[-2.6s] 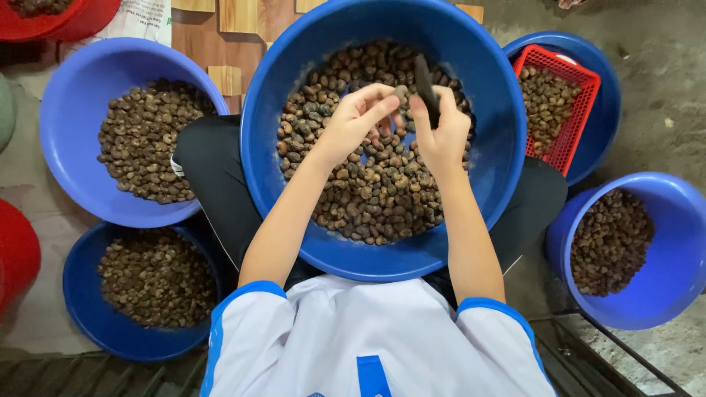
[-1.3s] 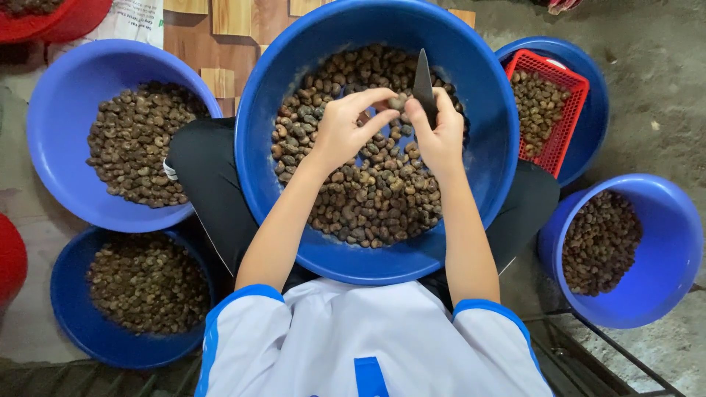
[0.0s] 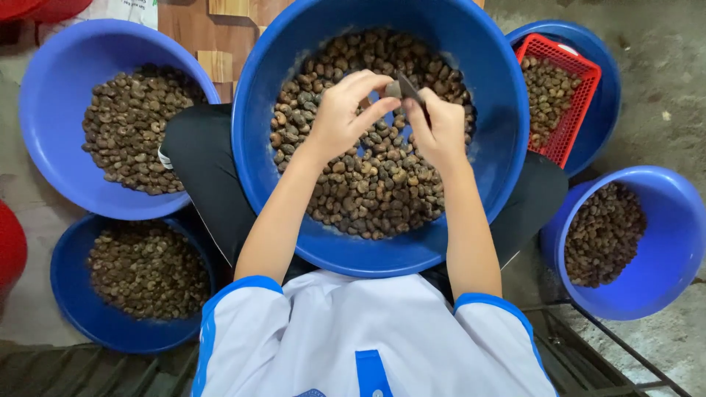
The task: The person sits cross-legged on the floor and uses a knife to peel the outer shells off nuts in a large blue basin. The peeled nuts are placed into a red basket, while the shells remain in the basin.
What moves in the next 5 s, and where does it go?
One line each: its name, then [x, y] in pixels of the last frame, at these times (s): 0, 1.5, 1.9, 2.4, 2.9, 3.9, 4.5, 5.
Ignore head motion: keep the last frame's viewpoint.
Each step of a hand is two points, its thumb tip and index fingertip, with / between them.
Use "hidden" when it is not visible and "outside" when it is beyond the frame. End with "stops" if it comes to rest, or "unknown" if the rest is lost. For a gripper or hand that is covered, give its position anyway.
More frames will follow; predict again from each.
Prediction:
dark-bladed knife: [410, 92] [430, 70] [419, 68] [424, 71] [429, 68] [426, 70] [410, 82] [513, 64]
brown nut: [393, 90] [400, 86] [389, 67] [400, 84] [407, 80] [403, 84] [398, 85] hidden
left hand: [396, 100]/[398, 86] [399, 96]/[410, 83] [388, 77]/[392, 89] [404, 91]/[402, 89] [401, 87]/[403, 72] [401, 93]/[405, 80] [396, 97]/[397, 83] [396, 114]/[381, 104]
right hand: [411, 98]/[407, 110] [412, 93]/[419, 78] [424, 86]/[425, 93] [421, 81]/[427, 100] [421, 80]/[418, 92] [422, 87]/[407, 85] [421, 85]/[427, 95] [477, 79]/[486, 73]

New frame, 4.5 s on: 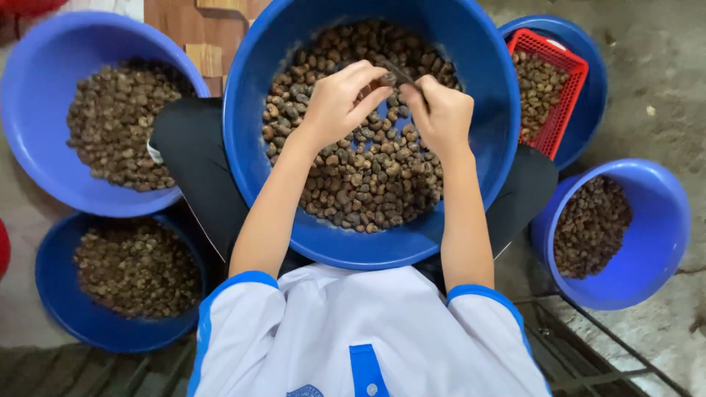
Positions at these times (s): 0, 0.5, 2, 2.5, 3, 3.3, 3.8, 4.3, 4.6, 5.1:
dark-bladed knife: [402, 76] [503, 57] [420, 79] [433, 70] [409, 61] [408, 67] [408, 64] [412, 65] [394, 71] [406, 67]
brown nut: hidden hidden [402, 84] [401, 86] [380, 64] [378, 63] [376, 70] [384, 76] [372, 66] [389, 100]
left hand: [388, 91]/[388, 77] [387, 109]/[373, 99] [395, 97]/[398, 79] [390, 94]/[402, 99] [370, 76]/[379, 77] [372, 75]/[384, 79] [369, 82]/[379, 76] [385, 91]/[384, 71] [371, 78]/[372, 57] [387, 111]/[393, 91]
right hand: [412, 79]/[418, 89] [467, 72]/[476, 66] [399, 99]/[413, 82] [406, 91]/[410, 77] [407, 83]/[412, 89] [407, 85]/[411, 91] [406, 82]/[410, 94] [403, 87]/[399, 87] [400, 87]/[405, 95] [400, 90]/[397, 91]

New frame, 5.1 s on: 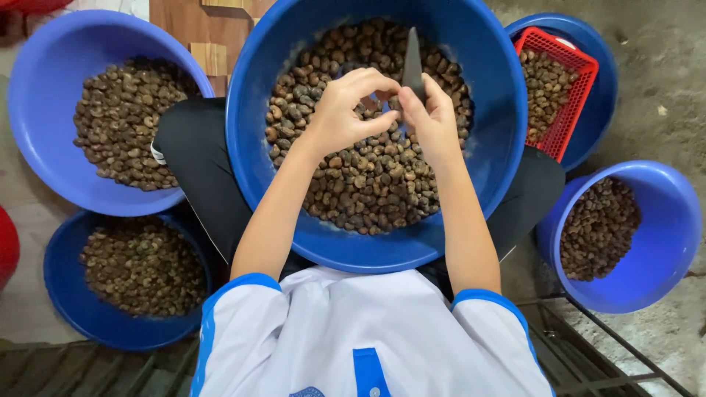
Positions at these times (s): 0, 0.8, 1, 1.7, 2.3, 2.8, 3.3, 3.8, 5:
dark-bladed knife: [413, 66] [403, 77] [424, 59] [532, 62] [401, 75] [421, 73] [430, 64] [403, 76] [407, 69]
brown nut: [395, 100] [385, 72] [406, 92] hidden hidden hidden hidden hidden hidden
brown nut: hidden hidden hidden hidden [379, 64] [390, 80] [399, 85] [380, 69] [406, 97]
left hand: [393, 112]/[399, 91] [385, 86]/[384, 80] [405, 103]/[402, 96] [414, 152]/[404, 155] [376, 79]/[385, 85] [390, 95]/[390, 86] [398, 96]/[403, 80] [381, 79]/[381, 63] [398, 103]/[400, 102]
right hand: [406, 90]/[403, 90] [409, 84]/[412, 87] [416, 80]/[411, 84] [518, 55]/[537, 42] [408, 86]/[413, 92] [409, 86]/[410, 91] [410, 85]/[407, 82] [408, 89]/[420, 100] [415, 78]/[422, 96]

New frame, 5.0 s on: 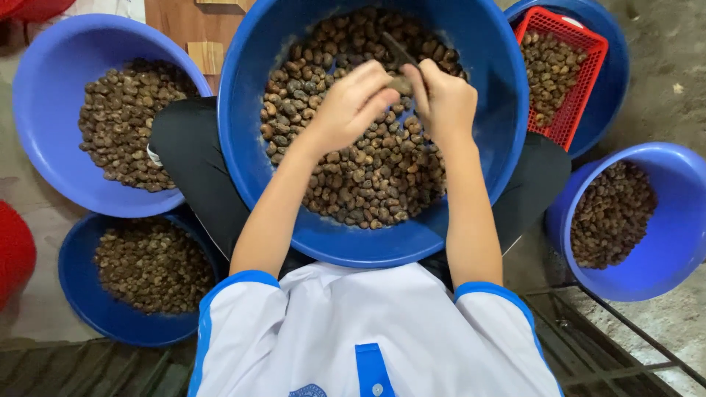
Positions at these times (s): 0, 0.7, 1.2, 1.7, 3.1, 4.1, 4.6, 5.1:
dark-bladed knife: [402, 55] [610, 67] [580, 36] [427, 50] [417, 53] [396, 76] [417, 56] [418, 61]
brown nut: hidden hidden hidden [411, 72] [404, 77] [384, 64] [395, 89] [394, 85]
left hand: [391, 92]/[395, 90] [422, 159]/[409, 129] [444, 171]/[431, 170] [401, 96]/[412, 67] [395, 87]/[400, 65] [378, 70]/[385, 71] [396, 98]/[395, 90] [399, 93]/[401, 76]
right hand: [410, 64]/[419, 83] [615, 59]/[600, 50] [568, 39]/[553, 39] [408, 79]/[413, 67] [419, 77]/[410, 83] [406, 86]/[410, 96] [413, 75]/[411, 94] [412, 85]/[401, 85]

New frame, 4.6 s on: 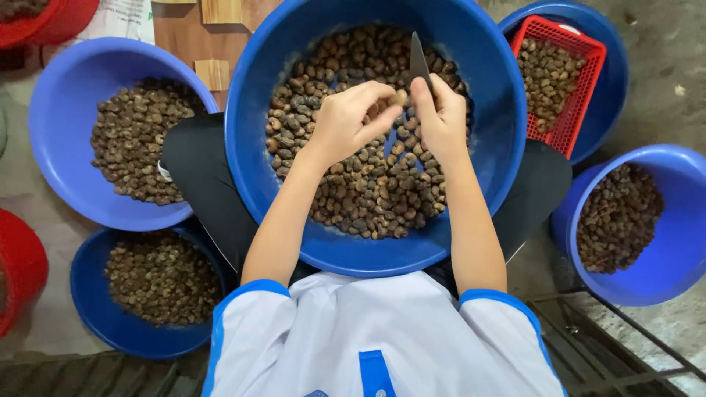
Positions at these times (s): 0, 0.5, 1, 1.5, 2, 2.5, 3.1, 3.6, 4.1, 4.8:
dark-bladed knife: [419, 66] [420, 71] [401, 97] [443, 50] [532, 53] [530, 42] [436, 62] [399, 79] [434, 61] [414, 66]
brown nut: hidden hidden hidden hidden hidden hidden [404, 82] [382, 68] [413, 96] [385, 60]
left hand: [397, 107]/[397, 98] [400, 102]/[402, 86] [387, 96]/[380, 88] [420, 117]/[406, 112] [402, 104]/[391, 85] [395, 119]/[394, 110] [402, 89]/[405, 73] [380, 77]/[379, 61] [407, 102]/[409, 87] [383, 75]/[395, 77]
right hand: [415, 84]/[413, 102] [414, 94]/[403, 94] [406, 99]/[408, 101] [433, 75]/[431, 84] [496, 64]/[507, 58] [492, 52]/[502, 44] [421, 80]/[420, 85] [416, 84]/[414, 95] [424, 83]/[415, 98] [417, 85]/[420, 92]

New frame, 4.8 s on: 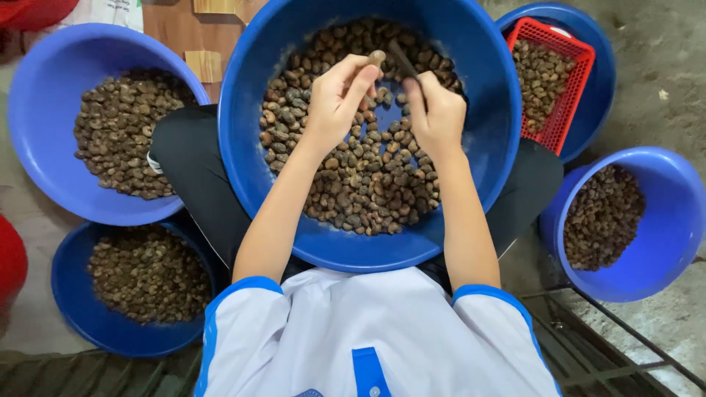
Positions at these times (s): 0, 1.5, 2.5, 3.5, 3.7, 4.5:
dark-bladed knife: [405, 64] [514, 39] [468, 47] [408, 70] [403, 68] [431, 67]
brown nut: hidden hidden hidden [369, 59] [373, 63] [403, 91]
left hand: [375, 72]/[387, 75] [388, 116]/[396, 96] [368, 119]/[373, 111] [370, 75]/[367, 50] [372, 78]/[369, 54] [389, 90]/[406, 100]
right hand: [408, 83]/[411, 90] [487, 54]/[485, 53] [449, 64]/[451, 67] [411, 87]/[422, 97] [412, 91]/[420, 96] [412, 84]/[403, 84]

